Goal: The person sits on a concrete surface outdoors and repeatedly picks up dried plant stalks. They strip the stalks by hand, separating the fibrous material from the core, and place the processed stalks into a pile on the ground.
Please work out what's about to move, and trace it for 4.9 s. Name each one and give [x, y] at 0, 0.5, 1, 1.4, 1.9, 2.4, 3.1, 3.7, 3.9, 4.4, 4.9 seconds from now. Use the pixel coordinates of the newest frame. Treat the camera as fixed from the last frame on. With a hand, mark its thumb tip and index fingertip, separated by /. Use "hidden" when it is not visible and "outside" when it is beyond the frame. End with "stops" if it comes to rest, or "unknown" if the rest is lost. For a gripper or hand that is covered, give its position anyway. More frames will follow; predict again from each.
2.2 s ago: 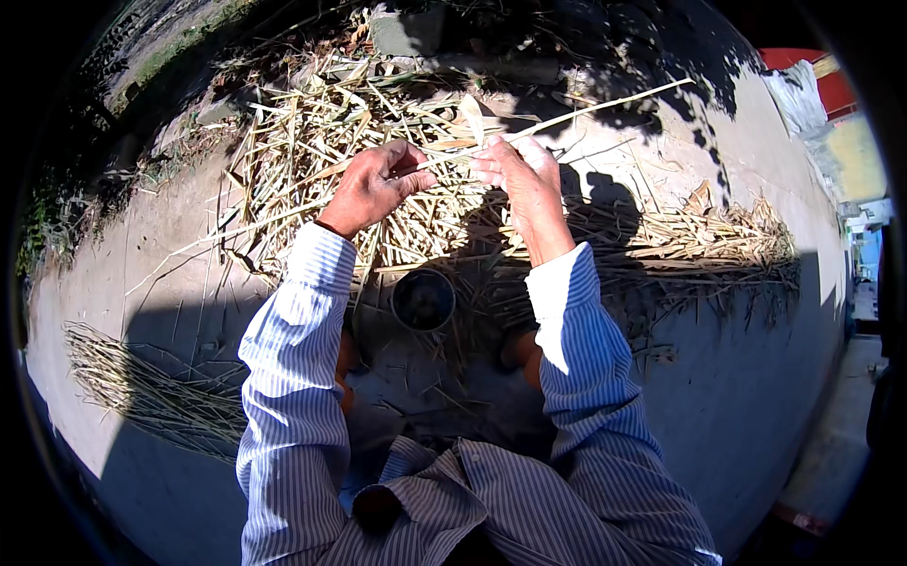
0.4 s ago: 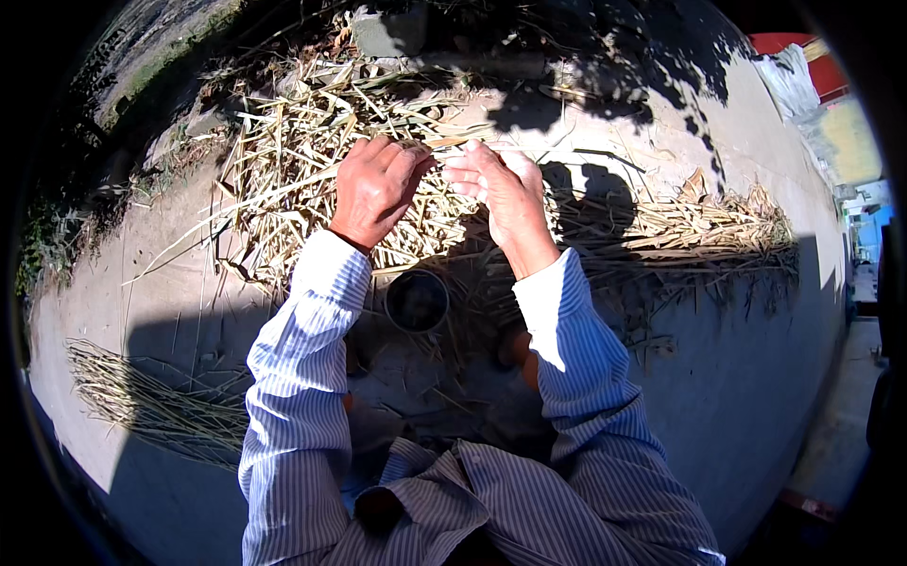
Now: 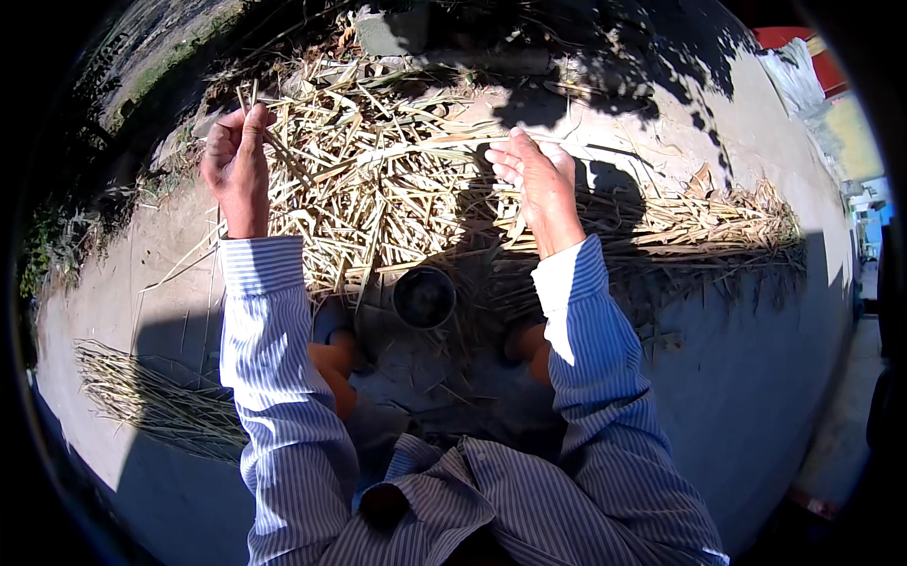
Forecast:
thin dried stalk: [361, 158] [361, 180] [365, 178] [365, 173] [363, 218] [358, 184] [323, 182] [147, 255] [87, 285] [78, 374] [98, 389]
left hand: [255, 112]/[256, 108] [419, 174]/[412, 164] [406, 170]/[391, 164] [423, 167]/[404, 164] [462, 172]/[453, 183] [350, 113]/[353, 117] [306, 212]/[306, 194] [187, 274]/[167, 265] [140, 306]/[113, 293] [85, 372]/[77, 370] [98, 395]/[92, 394]
right hand: [517, 127]/[510, 138] [482, 133]/[473, 143] [516, 129]/[509, 135] [525, 126]/[516, 132] [492, 143]/[481, 147] [514, 143]/[507, 147] [636, 137]/[626, 138] [645, 181]/[637, 182] [630, 182]/[624, 184] [611, 164]/[608, 170] [697, 211]/[693, 212]

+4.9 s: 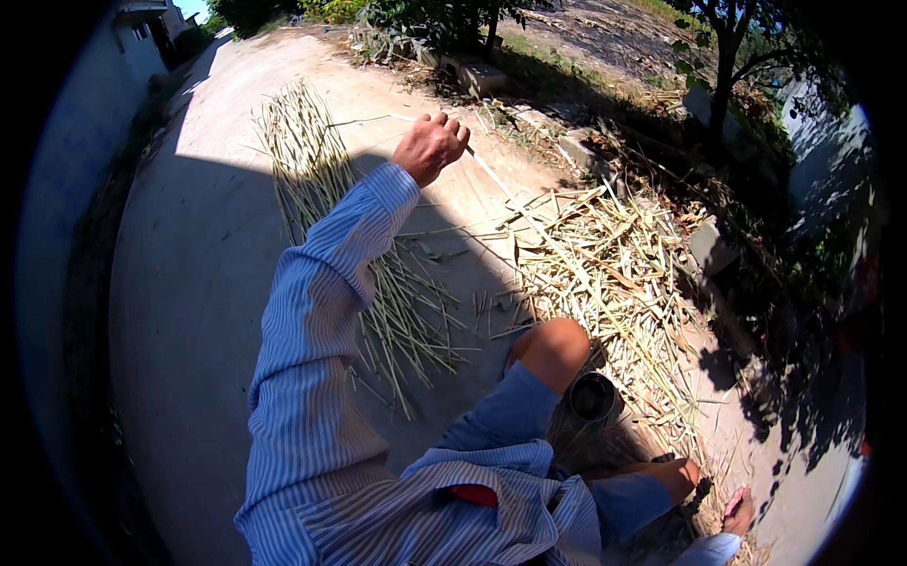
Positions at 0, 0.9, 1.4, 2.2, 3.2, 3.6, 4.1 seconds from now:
thin dried stalk: [461, 143] [401, 269] [331, 235] [331, 246] [299, 231] [299, 261] hidden
left hand: [450, 142]/[452, 135] [413, 283]/[416, 276] [344, 225]/[342, 223] [335, 258]/[331, 257] [305, 246]/[304, 243] [296, 274]/[303, 252] [424, 315]/[428, 312]
right hand: [752, 485]/[749, 486] [537, 290]/[536, 291] [709, 356]/[709, 352] [737, 478]/[735, 480] [660, 522]/[663, 529] [658, 522]/[659, 528] [645, 530]/[640, 536]

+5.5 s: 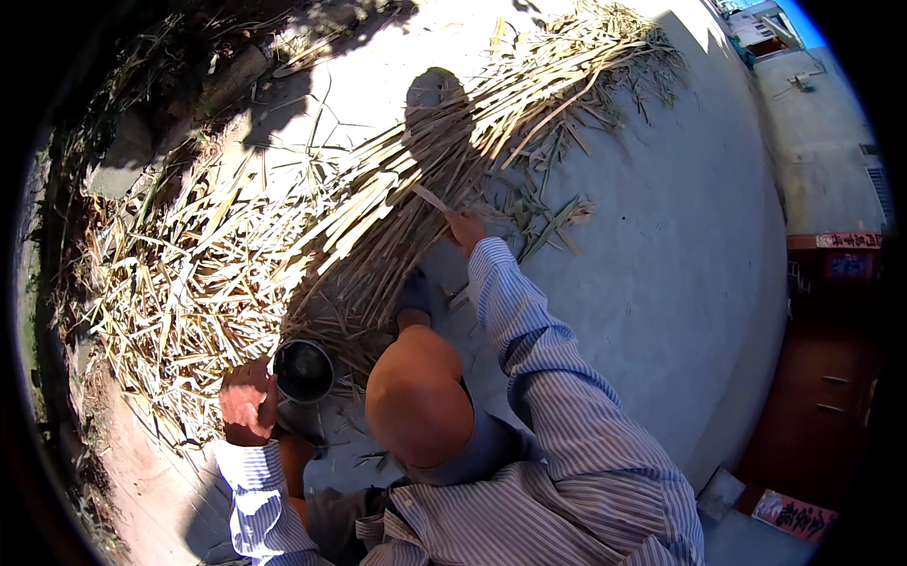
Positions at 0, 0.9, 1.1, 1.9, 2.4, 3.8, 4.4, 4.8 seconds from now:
long leafy dried stalk: [453, 212] [176, 307] [147, 369] [171, 364] [173, 356] [177, 324] [184, 295] [174, 318]
left hand: [271, 379]/[264, 360] [115, 493]/[116, 492] [127, 533]/[132, 536] [138, 452]/[130, 450] [180, 400]/[155, 396] [102, 450]/[100, 449] [145, 406]/[137, 407] [168, 400]/[152, 390]
right hand: [449, 206]/[454, 220] [266, 147]/[261, 155] [259, 153]/[259, 155] [205, 240]/[212, 241] [182, 292]/[195, 286] [203, 243]/[220, 249] [218, 201]/[233, 198] [187, 247]/[206, 236]

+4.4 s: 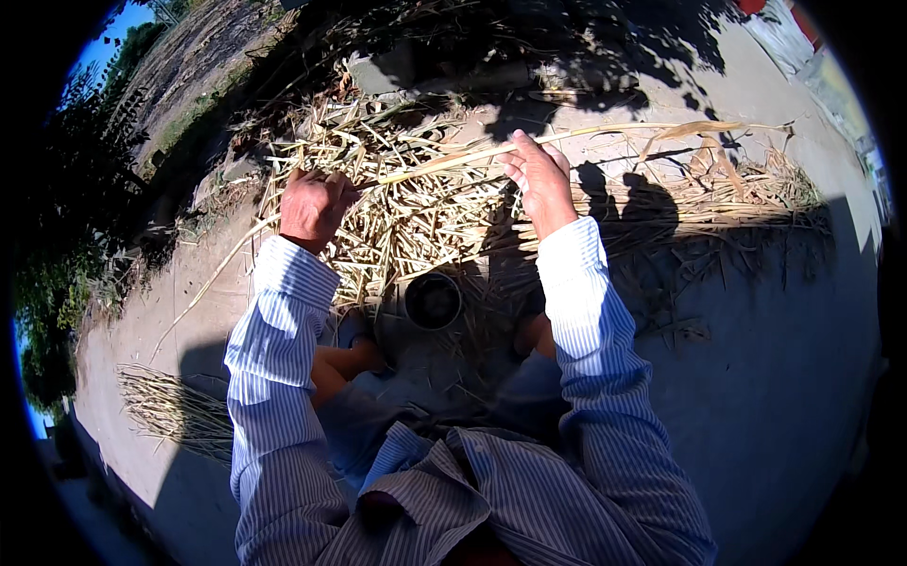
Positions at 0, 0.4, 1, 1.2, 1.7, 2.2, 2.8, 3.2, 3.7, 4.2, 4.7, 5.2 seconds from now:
long leafy dried stalk: [453, 160] [432, 166] [432, 168] [434, 170] [455, 161] [439, 166] [428, 167] [426, 170] [423, 167] [425, 163] stops
long curled tan leaf: hidden hidden hidden hidden hidden [499, 108] [425, 54] [289, 126] hidden hidden hidden hidden
left hand: [351, 193]/[343, 189] [368, 207]/[361, 194] [375, 205]/[366, 193] [344, 179]/[345, 181] [393, 190]/[384, 183] [392, 196]/[384, 190] [310, 157]/[316, 160] [346, 189]/[333, 181] [347, 180]/[347, 180] [374, 194]/[368, 181] [381, 184]/[374, 179] [380, 189]/[379, 170]
right hand: [514, 133]/[515, 140] [485, 137]/[487, 145] [489, 132]/[495, 146] [491, 134]/[496, 146] [470, 142]/[470, 149] [475, 136]/[475, 138] [482, 137]/[475, 139] [494, 136]/[492, 136] [497, 129]/[492, 128] [513, 123]/[510, 131] [465, 134]/[468, 139] [469, 126]/[472, 136]

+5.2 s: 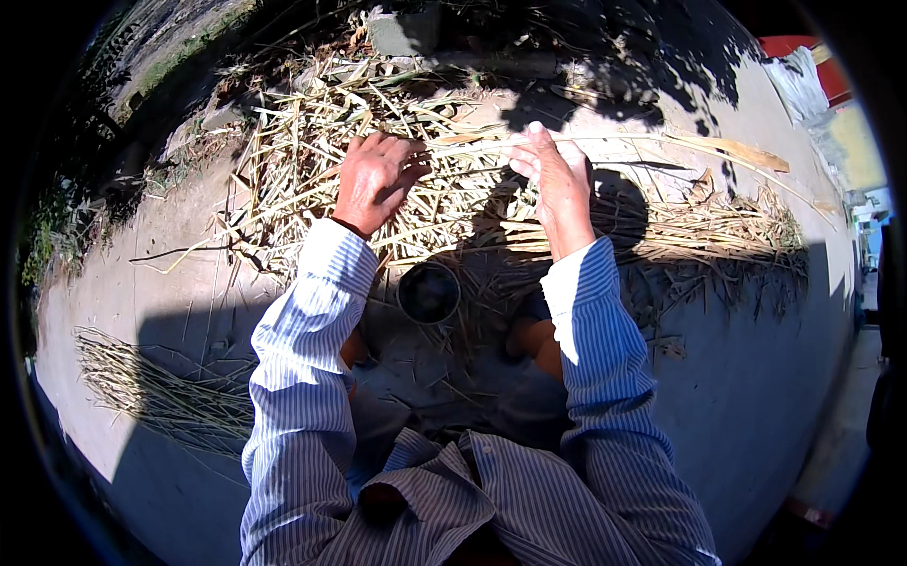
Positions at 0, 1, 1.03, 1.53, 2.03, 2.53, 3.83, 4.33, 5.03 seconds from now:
long leafy dried stalk: [475, 146] [465, 145] [461, 145] [472, 147] [470, 146] [486, 146] [380, 180] [437, 161] [451, 152]
left hand: [413, 172]/[416, 150] [311, 133]/[299, 121] [333, 139]/[319, 123] [353, 120]/[352, 122] [411, 159]/[403, 156] [394, 169]/[380, 160] [437, 133]/[433, 134] [405, 170]/[394, 166] [419, 167]/[412, 161]
right hand: [540, 125]/[531, 133] [553, 137]/[556, 143] [554, 137]/[558, 144] [569, 135]/[566, 136] [578, 131]/[570, 140] [577, 129]/[572, 139] [507, 144]/[495, 153] [529, 134]/[519, 146] [548, 129]/[542, 136]

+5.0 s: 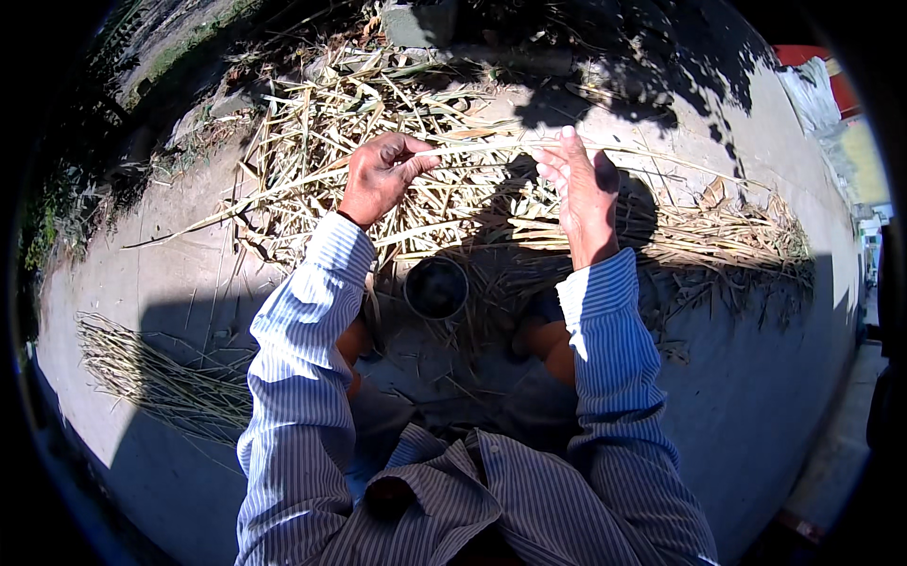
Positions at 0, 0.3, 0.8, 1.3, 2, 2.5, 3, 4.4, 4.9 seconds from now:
long leafy dried stalk: [468, 147] [461, 149] [461, 154] [461, 149] [451, 128] [457, 143] [471, 137] [420, 158] [415, 179]
left hand: [434, 161]/[426, 155] [336, 104]/[335, 106] [419, 158]/[415, 153] [337, 126]/[327, 123] [362, 149]/[360, 140] [479, 153]/[469, 141] [260, 91]/[262, 91] [471, 158]/[454, 151] [447, 164]/[439, 162]
right hand: [568, 129]/[560, 135] [574, 131]/[565, 137] [570, 134]/[561, 132] [577, 135]/[567, 131] [583, 130]/[572, 129] [542, 134]/[539, 142] [563, 126]/[553, 136] [520, 141]/[509, 141] [500, 147]/[493, 144]

